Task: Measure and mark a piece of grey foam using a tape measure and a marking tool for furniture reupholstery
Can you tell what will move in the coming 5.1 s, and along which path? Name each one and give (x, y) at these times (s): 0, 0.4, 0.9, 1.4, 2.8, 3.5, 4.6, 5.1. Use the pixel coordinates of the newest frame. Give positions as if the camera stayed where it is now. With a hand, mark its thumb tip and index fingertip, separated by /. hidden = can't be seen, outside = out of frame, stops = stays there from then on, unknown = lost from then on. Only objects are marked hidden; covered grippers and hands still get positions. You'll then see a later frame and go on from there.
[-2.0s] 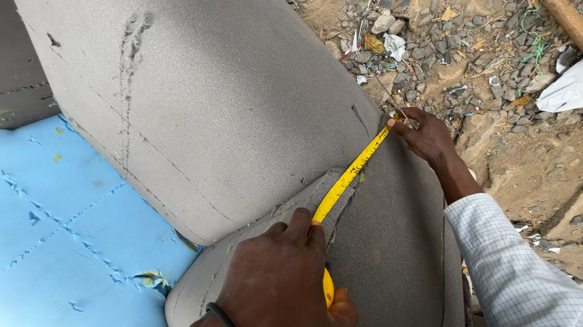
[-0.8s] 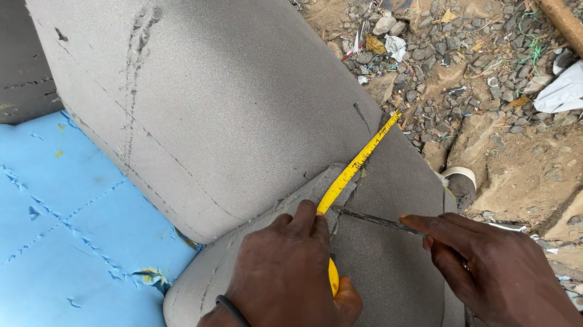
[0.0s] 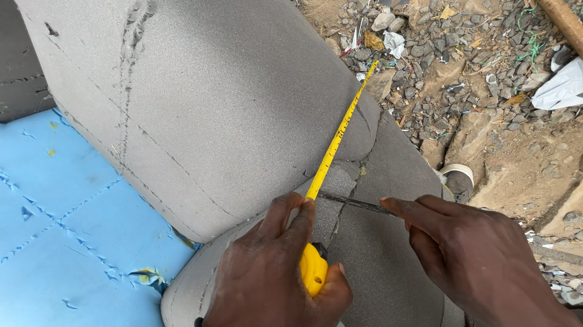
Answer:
yellow tape measure: (313, 268) (311, 268) (314, 268) (316, 268) (277, 269) (277, 269) (287, 267) (293, 268)
thin metal hacksaw blade: (369, 206) (389, 212) (421, 198) (321, 169) (312, 158) (314, 160) (347, 133) (452, 124)
left hand: (341, 274)/(314, 205) (338, 272)/(313, 204) (339, 275)/(317, 212) (342, 277)/(323, 212) (306, 220)/(292, 196) (316, 214)/(305, 201) (315, 195)/(306, 203) (317, 196)/(307, 204)
right hand: (421, 233)/(386, 204) (444, 236)/(407, 207) (451, 216)/(431, 201) (331, 187)/(316, 174) (323, 179)/(316, 178) (328, 174)/(325, 176) (354, 155)/(347, 149) (428, 143)/(433, 132)

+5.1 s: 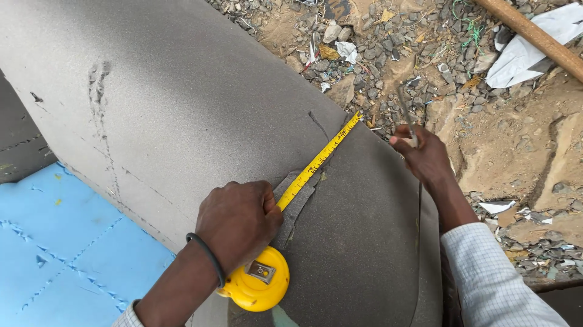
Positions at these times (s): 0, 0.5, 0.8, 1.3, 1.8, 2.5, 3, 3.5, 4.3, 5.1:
yellow tape measure: (258, 280) (328, 239) (332, 225) (320, 259) (291, 253) (248, 322) (286, 279) outside (333, 282) (286, 282)
thin metal hacksaw blade: (408, 120) (350, 123) (324, 161) (309, 240) (263, 244) outside (377, 192) (381, 165) (363, 171) (332, 151)
left hand: (273, 210)/(267, 218) (294, 214)/(293, 212) (301, 214)/(292, 211) (299, 211)/(293, 215) (295, 215)/(295, 217) (300, 250)/(287, 260) (292, 247)/(288, 255) (334, 294)/(318, 299) (322, 244)/(305, 241) (278, 239)/(258, 230)
right hand: (389, 141)/(394, 130) (342, 129)/(349, 117) (317, 174)/(327, 173) (299, 264)/(321, 229) (252, 272)/(288, 221) outside/(269, 319) (343, 177)/(341, 182) (365, 181)/(362, 185) (341, 158)/(340, 172) (323, 169)/(337, 178)

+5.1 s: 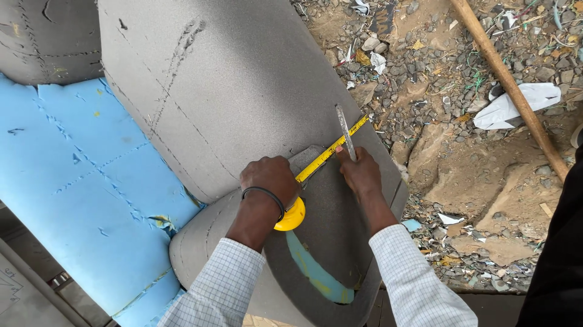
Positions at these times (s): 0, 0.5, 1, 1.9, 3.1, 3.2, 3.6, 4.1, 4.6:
yellow tape measure: (291, 214) (292, 218) (312, 230) (303, 229) stops
thin metal hacksaw blade: (347, 136) (363, 152) (341, 142) (345, 137) (350, 194) stops
left hand: (298, 183)/(283, 175) (294, 185)/(284, 179) (308, 194)/(300, 191) (305, 192)/(293, 187) (301, 196)/(295, 191) stops
right hand: (338, 147)/(344, 157) (356, 163)/(356, 161) (332, 147)/(345, 145) (351, 155)/(351, 150) (367, 200)/(355, 190) (367, 200)/(355, 190) (366, 203)/(354, 192) (372, 202)/(360, 192) (367, 203)/(356, 192)

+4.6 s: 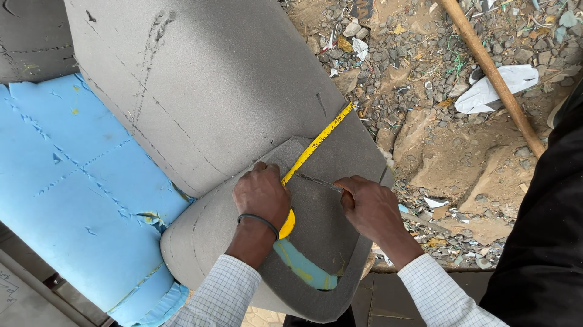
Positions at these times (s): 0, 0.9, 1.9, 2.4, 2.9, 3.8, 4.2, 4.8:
yellow tape measure: (287, 223) (288, 211) (247, 302) outside outside (323, 286) (327, 290) (289, 281)
thin metal hacksaw blade: (332, 186) (337, 194) (323, 199) (196, 251) (223, 270) (350, 169) (353, 197) (345, 155)
left hand: (282, 191)/(275, 186) (283, 175)/(280, 181) (250, 246)/(261, 240) (170, 302)/(179, 294) (152, 301)/(162, 301) (307, 244)/(297, 236) (314, 254)/(321, 230) (282, 240)/(290, 225)
right hand: (346, 193)/(335, 183) (354, 201)/(343, 193) (282, 180)/(291, 189) (182, 228)/(194, 254) (165, 210)/(194, 209) (335, 165)/(335, 174) (342, 150)/(339, 159) (329, 157)/(330, 166)

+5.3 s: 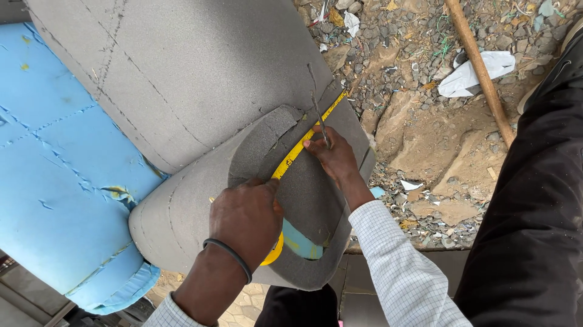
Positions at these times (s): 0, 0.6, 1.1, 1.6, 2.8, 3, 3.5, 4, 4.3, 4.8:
yellow tape measure: (273, 251) (277, 248) (280, 249) (287, 163) (290, 222) (292, 227) (291, 217) (296, 198) (296, 195) (302, 191)
thin metal hacksaw blade: (321, 120) (314, 126) (313, 123) (312, 122) (308, 121) (312, 122) (310, 120) (303, 118) (306, 117) (308, 118)
left hand: (272, 202)/(277, 185) (272, 201)/(275, 186) (274, 201)/(276, 184) (282, 194)/(283, 172) (292, 186)/(288, 165) (290, 187)/(286, 165) (291, 178)/(277, 158) (286, 163)/(277, 149) (284, 159)/(278, 151) (287, 153)/(283, 154)

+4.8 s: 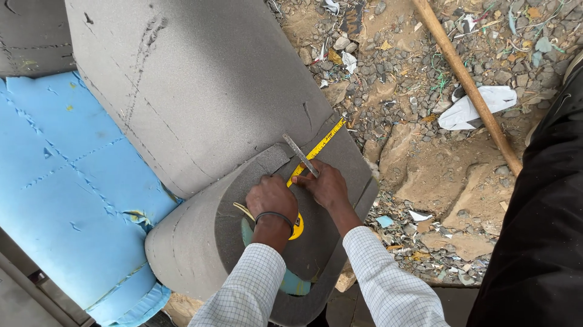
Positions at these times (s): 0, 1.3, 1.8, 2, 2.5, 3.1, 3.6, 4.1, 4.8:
yellow tape measure: (296, 226) outside outside outside outside outside outside outside outside
thin metal hacksaw blade: (302, 156) hidden hidden hidden hidden hidden outside outside outside
left hand: (282, 190)/(279, 189) outside unknown
right hand: (293, 178)/(302, 167) outside unknown

